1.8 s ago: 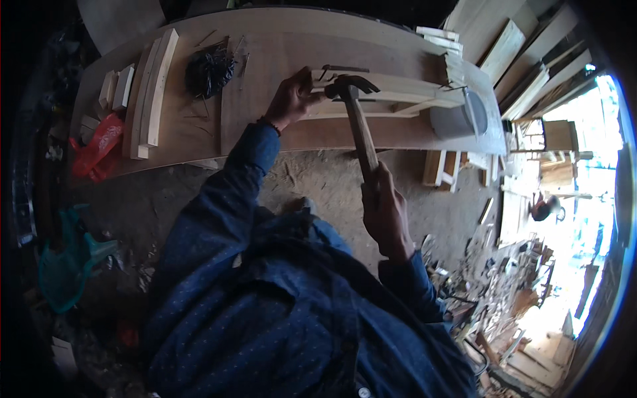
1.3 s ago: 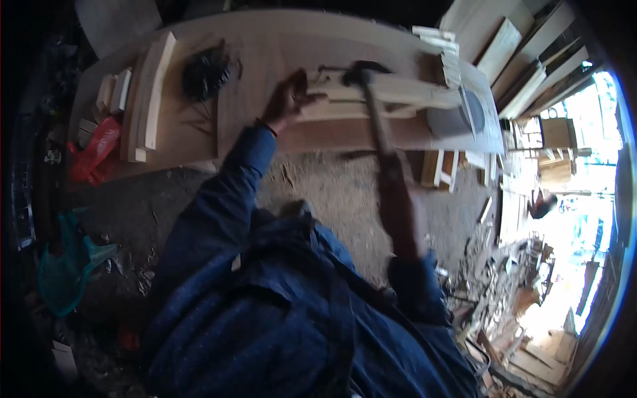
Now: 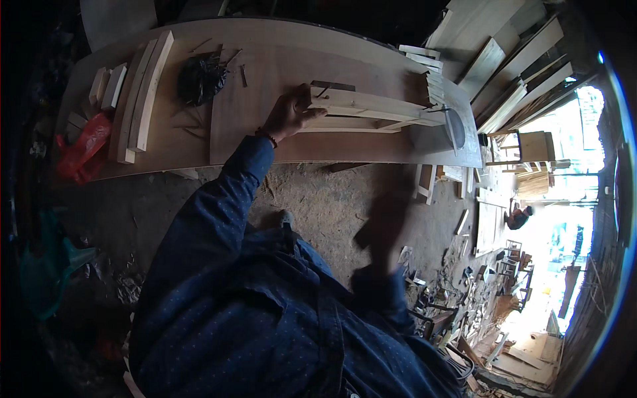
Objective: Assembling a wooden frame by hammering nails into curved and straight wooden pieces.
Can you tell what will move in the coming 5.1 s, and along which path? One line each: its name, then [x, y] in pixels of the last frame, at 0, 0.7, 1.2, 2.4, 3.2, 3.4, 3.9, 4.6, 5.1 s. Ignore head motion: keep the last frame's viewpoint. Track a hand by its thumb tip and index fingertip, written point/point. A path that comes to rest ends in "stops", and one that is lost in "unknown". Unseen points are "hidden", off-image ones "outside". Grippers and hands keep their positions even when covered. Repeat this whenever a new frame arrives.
claw hammer with wooden handle: [390, 179] [435, 131] [410, 152] [355, 179] [351, 142] [348, 163] [352, 117] [347, 135] [357, 161]
left hand: [321, 111]/[316, 95] [325, 113]/[322, 96] [326, 114]/[322, 97] [307, 103]/[305, 83] [296, 85]/[298, 70] [295, 85]/[298, 70] [295, 89]/[297, 72] [287, 85]/[298, 71] [285, 102]/[293, 77]
right hand: [380, 191]/[395, 168] [413, 190]/[427, 169] [386, 198]/[414, 175] [381, 188]/[378, 173] [374, 142]/[363, 128] [372, 155]/[362, 144] [372, 138]/[366, 120] [367, 143]/[363, 131] [377, 164]/[373, 149]

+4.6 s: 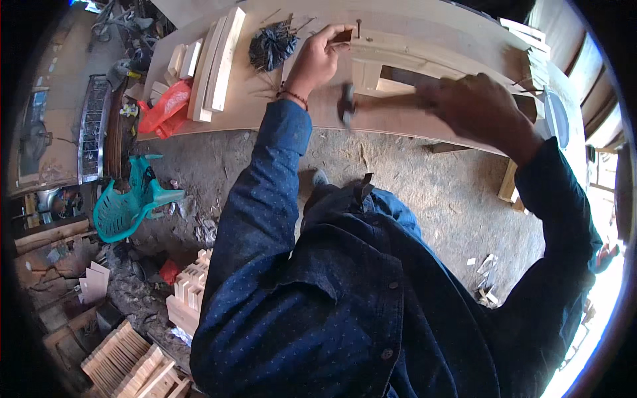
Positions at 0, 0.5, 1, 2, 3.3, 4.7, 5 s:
claw hammer with wooden handle: [408, 101] [425, 136] [437, 90] [418, 142] [403, 115] [394, 158] [608, 167]
wooden frame with protruding nails: [443, 67] [439, 75] [443, 71] [441, 77] [445, 80] [435, 75] [432, 77]
left hand: [341, 45]/[352, 30] [346, 64]/[351, 37] [351, 60]/[354, 43] [369, 63]/[368, 37] [379, 64]/[379, 45] [384, 60]/[384, 44] [384, 66]/[384, 49]
right hand: [433, 113]/[429, 99] [449, 144]/[447, 125] [465, 103]/[459, 85] [413, 200]/[424, 187] [428, 160]/[452, 148] [411, 149]/[421, 144] [515, 162]/[514, 152]

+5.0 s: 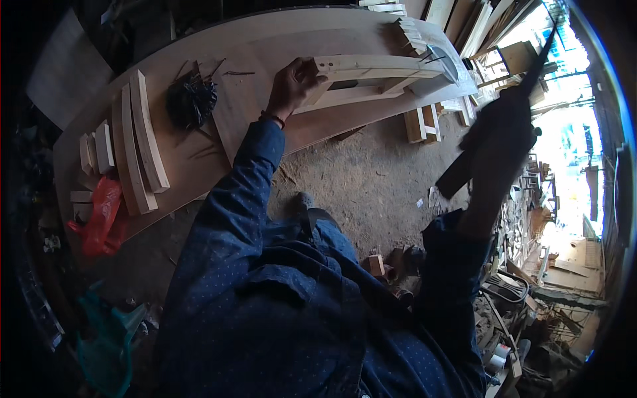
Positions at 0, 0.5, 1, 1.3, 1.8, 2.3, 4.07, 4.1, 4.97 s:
claw hammer with wooden handle: [520, 95] [399, 117] [404, 161] [415, 133] [399, 106] [388, 91] stops
wooden frame with protruding nails: [366, 77] [365, 77] [380, 74] [376, 69] [345, 73] [309, 72] [327, 145] [327, 145] [352, 75]
left hand: [325, 81]/[317, 67] [326, 83]/[318, 69] [347, 75]/[347, 56] [370, 72]/[363, 54] [328, 76]/[320, 59] [296, 67]/[283, 52] [355, 180]/[353, 142] [354, 181]/[353, 142] [334, 48]/[339, 56]
right hand: [479, 109]/[472, 105] [390, 153]/[388, 161] [399, 167]/[393, 176] [409, 141]/[405, 149] [396, 111]/[392, 121] [392, 89]/[391, 87] [373, 133]/[364, 123] [373, 133]/[364, 122] [372, 119]/[358, 104]

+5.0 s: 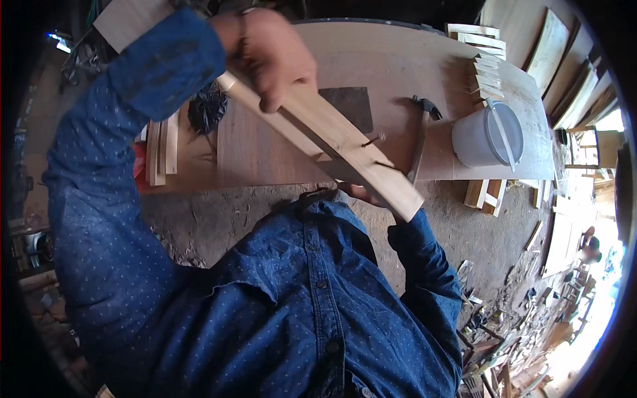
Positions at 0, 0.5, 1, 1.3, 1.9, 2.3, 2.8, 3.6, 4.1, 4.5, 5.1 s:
wooden frame with protruding nails: [318, 129] [350, 88] [326, 105] [310, 108] [300, 110] [292, 118] [283, 124] [277, 122] [284, 119] [278, 127] [281, 137]
left hand: [259, 105]/[297, 104] [357, 57]/[370, 71] [221, 124]/[209, 83] [233, 140]/[221, 102] [226, 124]/[229, 95] [228, 127]/[228, 96] [223, 136]/[220, 106] [218, 138]/[216, 106] [205, 139]/[212, 106] [209, 149]/[214, 121] [214, 155]/[215, 121]
right hand: [345, 186]/[340, 161] [302, 151]/[318, 110] [246, 143]/[270, 115] [234, 139]/[253, 124] [228, 135]/[250, 115] [227, 136]/[249, 117] [222, 146]/[244, 125] [212, 138]/[233, 129] [208, 143]/[233, 124] [212, 153]/[233, 130] [226, 168]/[243, 135]

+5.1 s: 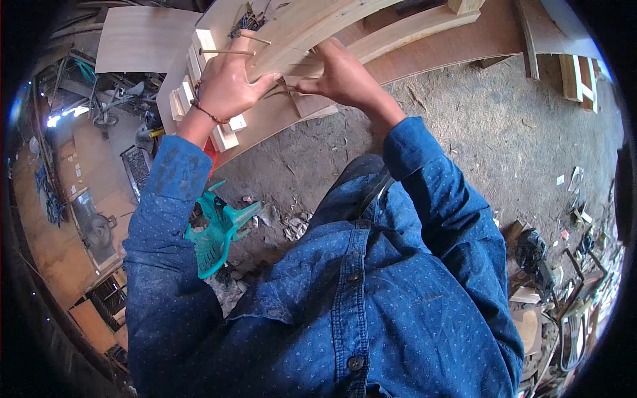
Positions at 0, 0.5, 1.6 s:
wooden frame with protruding nails: [353, 22] [368, 16] [355, 27]
right hand: [297, 85]/[301, 38] [458, 37]/[458, 23] [282, 77]/[292, 40]

